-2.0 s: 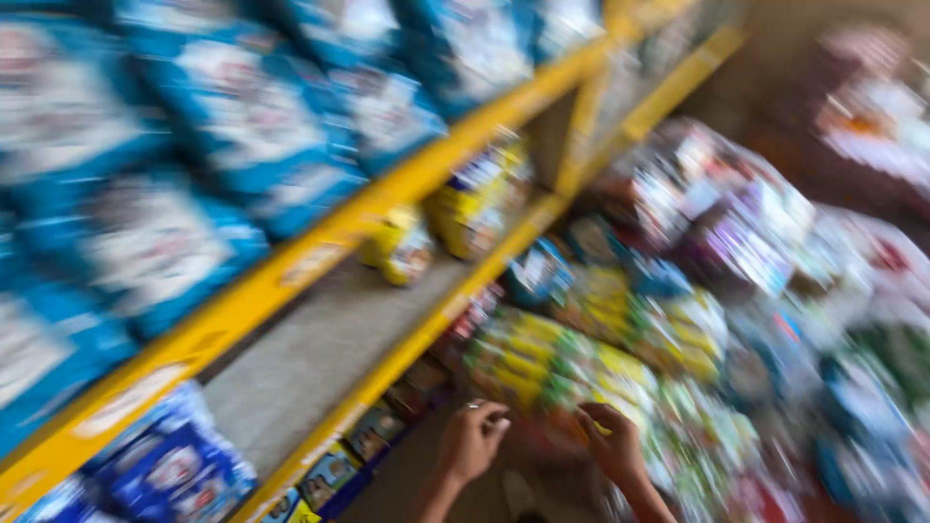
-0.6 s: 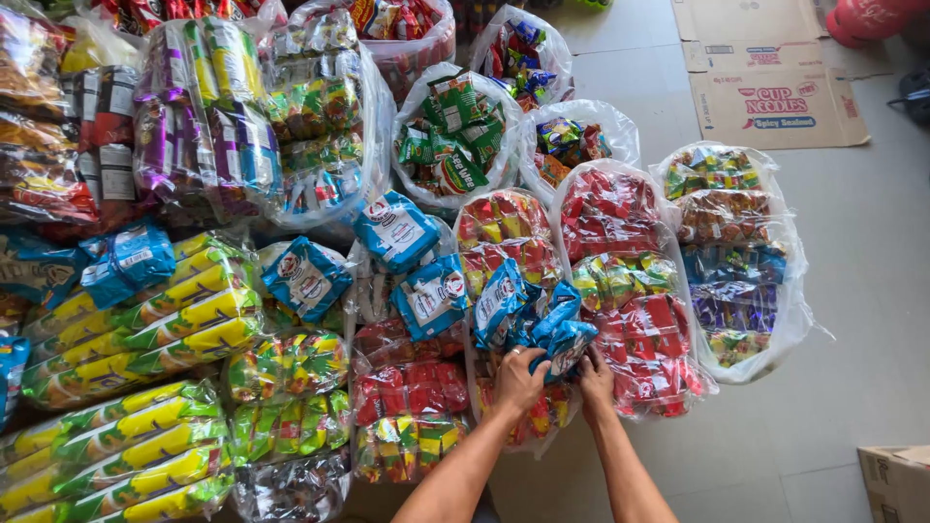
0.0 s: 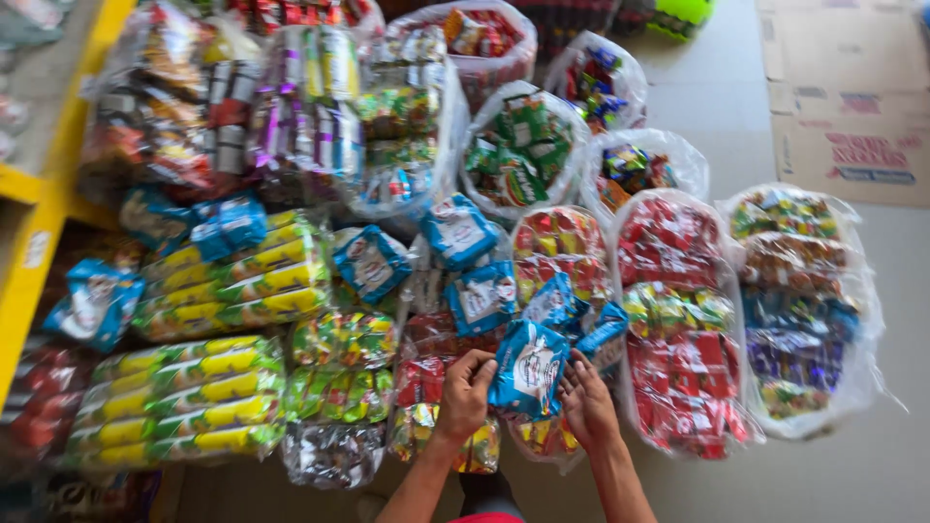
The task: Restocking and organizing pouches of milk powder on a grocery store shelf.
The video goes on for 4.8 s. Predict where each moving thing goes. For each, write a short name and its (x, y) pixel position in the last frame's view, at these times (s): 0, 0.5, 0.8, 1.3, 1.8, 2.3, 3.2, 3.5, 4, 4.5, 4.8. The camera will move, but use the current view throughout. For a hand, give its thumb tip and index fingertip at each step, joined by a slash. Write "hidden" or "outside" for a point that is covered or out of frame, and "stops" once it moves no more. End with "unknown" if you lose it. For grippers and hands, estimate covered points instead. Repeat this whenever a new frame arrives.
blue Bear Brand milk powder pouch: (527, 370) (343, 429) outside outside outside outside outside hidden hidden hidden hidden
left hand: (494, 364)/(498, 365) (275, 425)/(284, 444) outside outside outside outside outside unknown
right hand: (582, 364)/(574, 351) (435, 346)/(426, 347) (308, 411)/(295, 395) (200, 490)/(204, 491) outside outside outside outside unknown

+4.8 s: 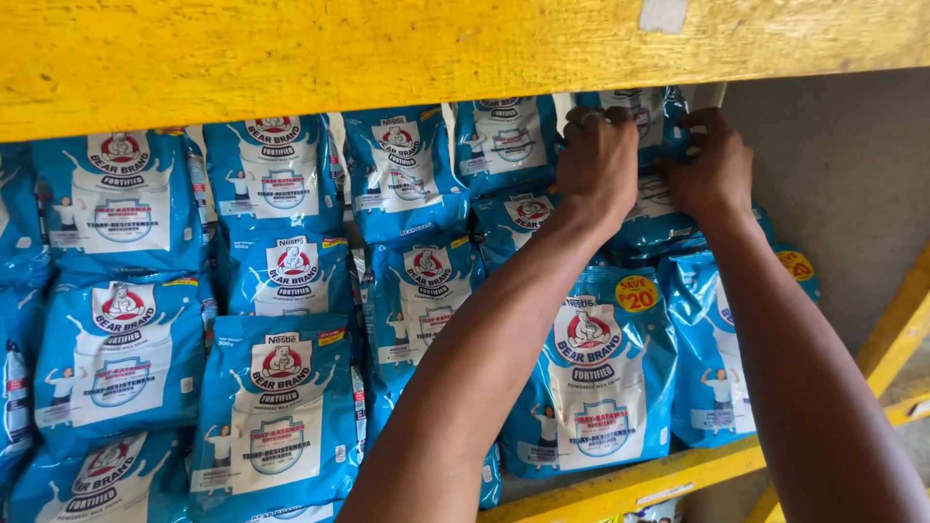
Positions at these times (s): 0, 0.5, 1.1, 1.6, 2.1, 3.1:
blue Bear Brand milk powder pouch: (634, 125) (617, 121) (593, 147) hidden hidden hidden
left hand: (612, 148)/(604, 117) (626, 179)/(629, 163) (691, 284)/(665, 229) outside outside unknown
right hand: (659, 162)/(686, 120) (661, 171)/(663, 147) (661, 281)/(664, 251) outside unknown

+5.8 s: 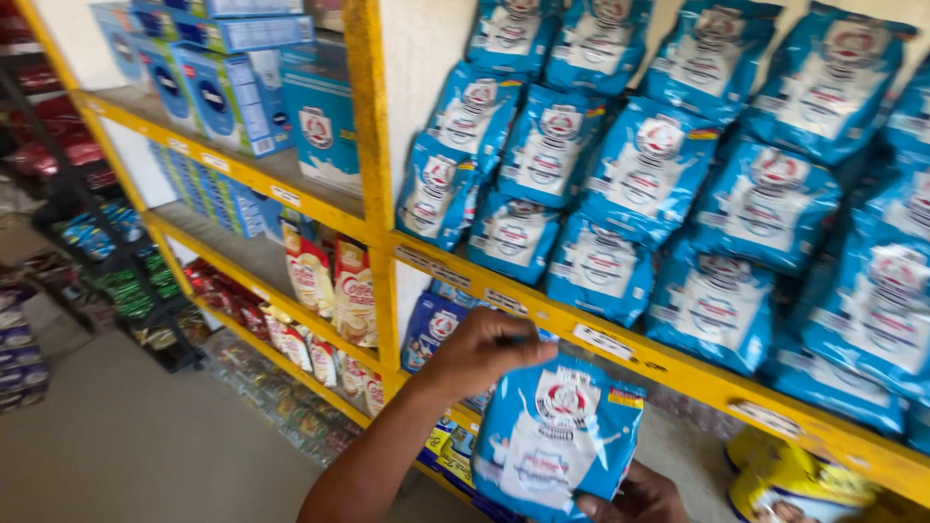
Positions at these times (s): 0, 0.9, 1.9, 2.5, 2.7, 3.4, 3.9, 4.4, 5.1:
blue Bear Brand milk powder pouch: (557, 433) (444, 116) (449, 131) (450, 127) (448, 129) (451, 131) (510, 28) (504, 30) (502, 39)
left hand: (549, 355)/(543, 362) (434, 188)/(430, 151) (442, 216)/(442, 141) (462, 208)/(448, 137) (461, 211)/(448, 139) (450, 206)/(448, 145) (492, 86)/(503, 41) (497, 92)/(507, 58) (513, 74)/(519, 33)

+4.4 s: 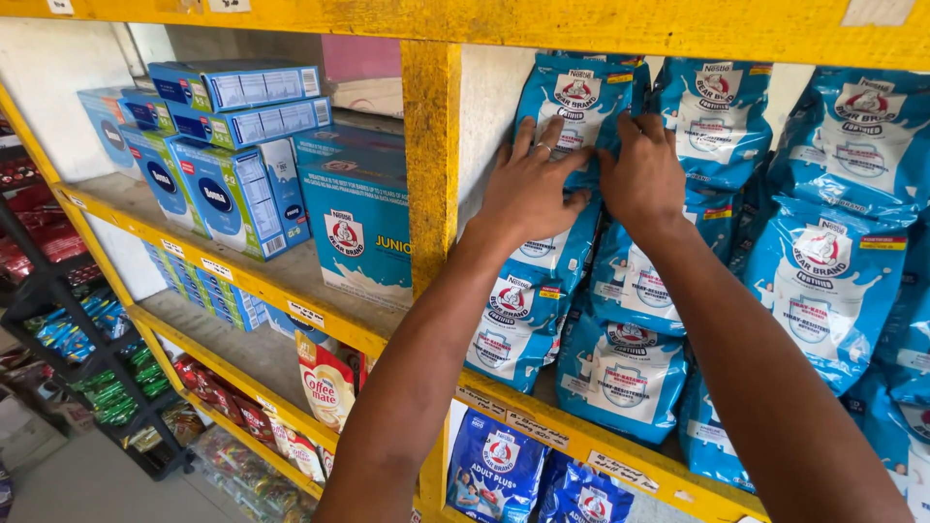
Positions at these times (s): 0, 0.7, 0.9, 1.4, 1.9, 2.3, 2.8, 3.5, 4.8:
left hand: (579, 197)/(587, 155) (593, 172)/(596, 126) (598, 171)/(597, 121) (606, 203)/(595, 158) outside outside unknown
right hand: (605, 158)/(626, 115) (602, 182)/(623, 138) (604, 184)/(628, 140) (611, 254)/(637, 207) outside unknown

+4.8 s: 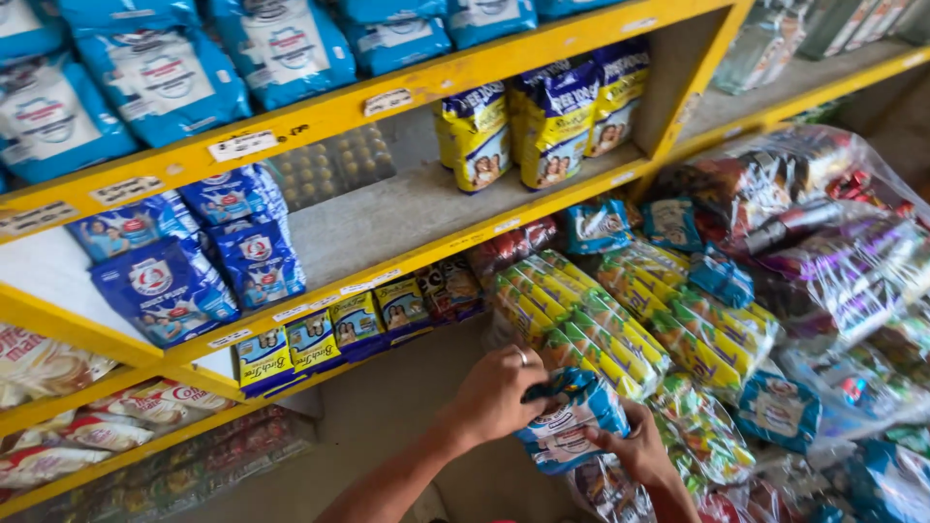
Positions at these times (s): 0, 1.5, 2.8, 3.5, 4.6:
blue Bear Brand milk powder pouch: (571, 420) (287, 383) (243, 309) (195, 343) (112, 313)
left hand: (549, 401)/(543, 383) (194, 389)/(179, 409) (155, 287)/(173, 306) (90, 323)/(116, 331) (68, 279)/(69, 285)
right hand: (588, 430)/(584, 412) (353, 365)/(352, 355) (328, 296)/(315, 281) (287, 318)/(276, 311) (240, 325)/(205, 259)

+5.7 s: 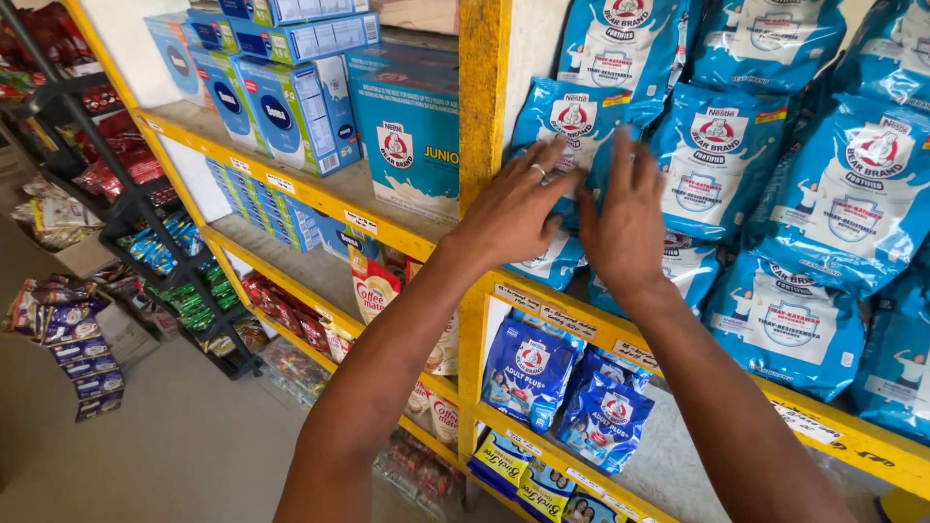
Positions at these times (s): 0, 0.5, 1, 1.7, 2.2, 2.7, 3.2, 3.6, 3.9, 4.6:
left hand: (554, 216)/(584, 164) (574, 200)/(587, 151) (580, 256)/(587, 219) outside unknown
right hand: (585, 194)/(630, 140) (585, 205)/(613, 158) (583, 279)/(607, 237) outside unknown

